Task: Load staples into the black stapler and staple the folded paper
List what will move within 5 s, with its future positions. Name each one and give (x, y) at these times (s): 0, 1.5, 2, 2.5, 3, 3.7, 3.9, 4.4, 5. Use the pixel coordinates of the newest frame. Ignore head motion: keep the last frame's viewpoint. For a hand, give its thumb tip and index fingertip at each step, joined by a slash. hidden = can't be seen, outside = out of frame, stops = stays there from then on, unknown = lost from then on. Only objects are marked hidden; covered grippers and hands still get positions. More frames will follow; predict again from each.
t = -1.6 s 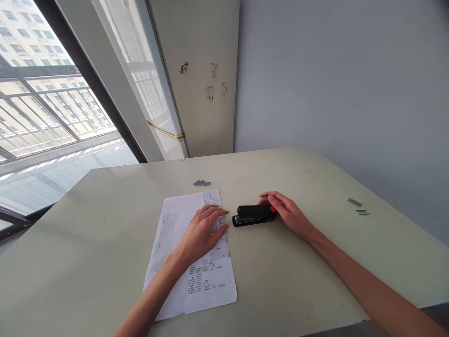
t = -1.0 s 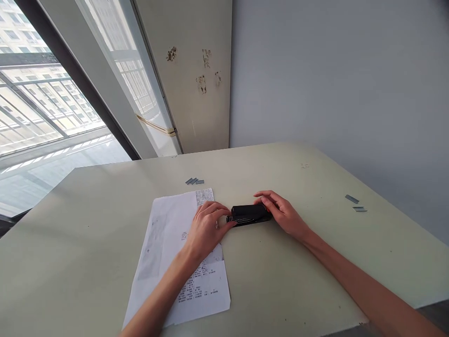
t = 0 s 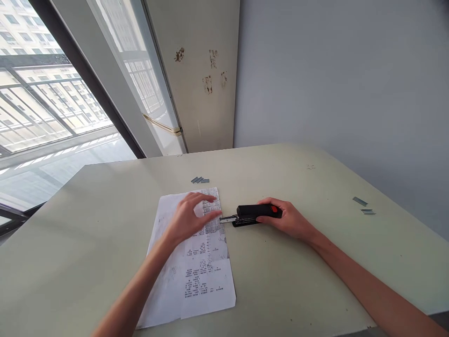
black stapler: (257, 214) (258, 213) (258, 214) (258, 214) (258, 214) (258, 213) (259, 217) (257, 230) (257, 227)
strip of staples: (205, 181) hidden (223, 213) (226, 216) (227, 216) (227, 218) (231, 230) hidden hidden
left hand: (220, 212)/(216, 202) (215, 209)/(223, 208) (222, 216)/(226, 213) (225, 217)/(226, 216) (226, 217)/(227, 217) (225, 222)/(226, 218) (227, 237)/(230, 233) (244, 240)/(236, 237) (209, 201)/(206, 198)
right hand: (257, 218)/(257, 212) (257, 217)/(258, 212) (258, 218)/(258, 213) (258, 218)/(258, 212) (257, 217)/(258, 212) (257, 217)/(258, 212) (260, 220)/(258, 212) (258, 233)/(254, 222) (258, 233)/(255, 222)

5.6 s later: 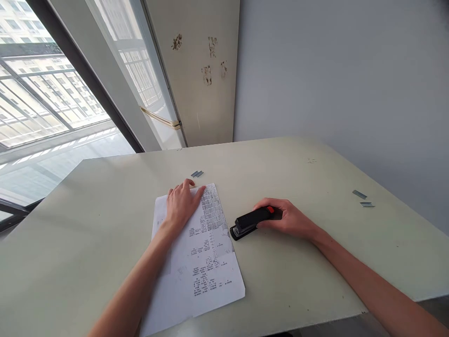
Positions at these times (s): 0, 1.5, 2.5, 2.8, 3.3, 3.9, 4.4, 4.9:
black stapler: (255, 220) (245, 230) (241, 231) stops
folded white paper with writing: (193, 255) (208, 259) (211, 257) (210, 258) (212, 258) stops
left hand: (203, 186)/(195, 187) (235, 282)/(241, 245) (238, 282)/(244, 245) stops
right hand: (257, 225)/(255, 215) (228, 208)/(224, 203) (222, 208)/(221, 203) stops

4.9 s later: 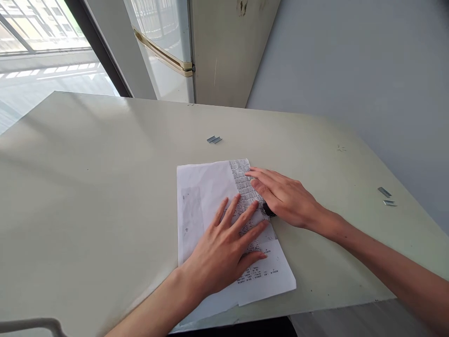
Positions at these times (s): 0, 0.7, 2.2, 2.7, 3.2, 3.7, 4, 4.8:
black stapler: (269, 210) (270, 209) (282, 207) (314, 174) (334, 165) (330, 165) (295, 147) (259, 169)
folded white paper with writing: (229, 233) (229, 236) (210, 229) (214, 233) (314, 210) (343, 209) (338, 209) (338, 209)
right hand: (253, 183)/(244, 177) (255, 181)/(245, 177) (287, 214)/(281, 202) (318, 177)/(312, 173) (339, 169)/(334, 164) (334, 169)/(332, 163) (300, 149)/(298, 144) (261, 175)/(261, 167)

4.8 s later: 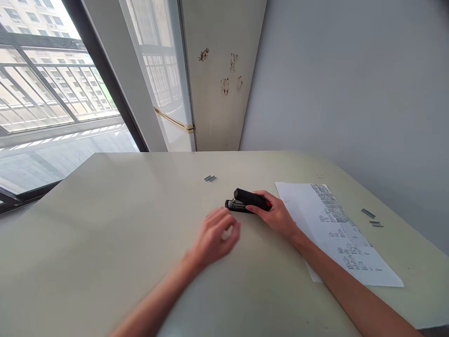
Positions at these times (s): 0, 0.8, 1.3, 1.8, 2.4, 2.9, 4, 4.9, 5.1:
black stapler: (248, 201) (243, 211) (242, 212) (242, 209) (236, 217) (248, 202) (203, 186) (205, 182) (205, 182)
strip of staples: hidden hidden (219, 216) (213, 217) (207, 219) (203, 222) (199, 216) (330, 207) (339, 211)
left hand: (238, 225)/(235, 237) (205, 194)/(208, 210) (196, 192)/(206, 199) (196, 194)/(208, 198) (205, 204)/(218, 208) (220, 218)/(209, 195) (192, 202)/(205, 199) (208, 198)/(225, 199) (207, 199)/(221, 196)
right hand: (248, 206)/(250, 199) (257, 197)/(248, 197) (252, 201)/(247, 200) (253, 215)/(242, 208) (247, 221)/(228, 225) (248, 209)/(250, 199) (203, 190)/(204, 181) (330, 209)/(335, 205) (367, 213)/(372, 213)

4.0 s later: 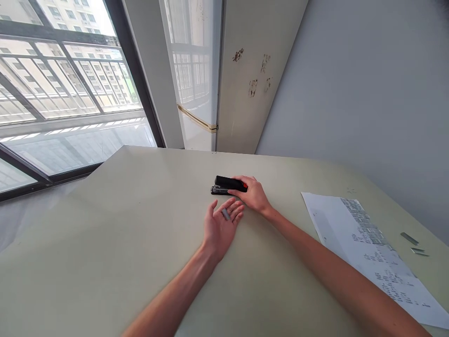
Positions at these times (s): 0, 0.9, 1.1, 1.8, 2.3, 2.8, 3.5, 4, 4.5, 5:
black stapler: (229, 185) (232, 181) (232, 181) (232, 181) (232, 181) (232, 181) (232, 181) (232, 181) (228, 184) (285, 196)
folded white paper with writing: (361, 251) (361, 251) (361, 251) (364, 244) (341, 251) (313, 269) (278, 270) (263, 279) (256, 266) (256, 266)
strip of staples: (227, 215) (368, 223) (379, 228) (413, 247) stops
left hand: (220, 201)/(233, 199) (239, 199)/(255, 202) (238, 199)/(250, 198) (240, 200)/(251, 202) (243, 201)/(252, 205) (277, 244)/(283, 233) (281, 263)/(284, 239) (279, 258)/(274, 226) (274, 255)/(269, 228) (269, 247)/(270, 226)
right hand: (230, 190)/(230, 180) (375, 226)/(379, 222) (414, 235)/(418, 236) (390, 265)/(388, 244) (365, 273)/(364, 245) (341, 287)/(336, 257) (308, 307)/(301, 272) (279, 214)/(271, 202) (229, 187)/(227, 180) (284, 201)/(284, 192)

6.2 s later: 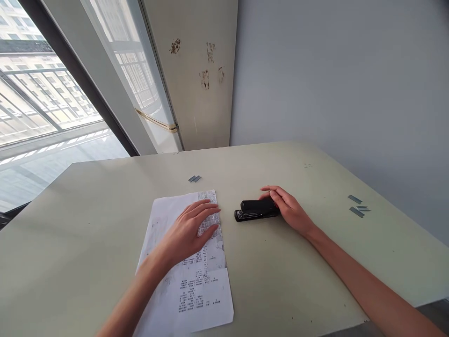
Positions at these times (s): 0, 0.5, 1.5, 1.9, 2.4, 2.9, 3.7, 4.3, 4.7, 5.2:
strip of staples: (192, 178) (192, 178) (192, 178) (192, 178) (192, 178) (192, 178) (190, 183) (219, 202) (226, 213) (227, 213)
left hand: (216, 226)/(221, 212) (245, 216)/(241, 211) (223, 219)/(222, 213) (224, 218)/(222, 222) (227, 218)/(226, 211) (220, 217)/(217, 202) (197, 183)/(190, 184) (217, 204)/(219, 203) (223, 213)/(225, 211) (223, 213)/(226, 212)
right hand: (271, 191)/(261, 192) (272, 191)/(261, 191) (260, 205)/(258, 207) stops

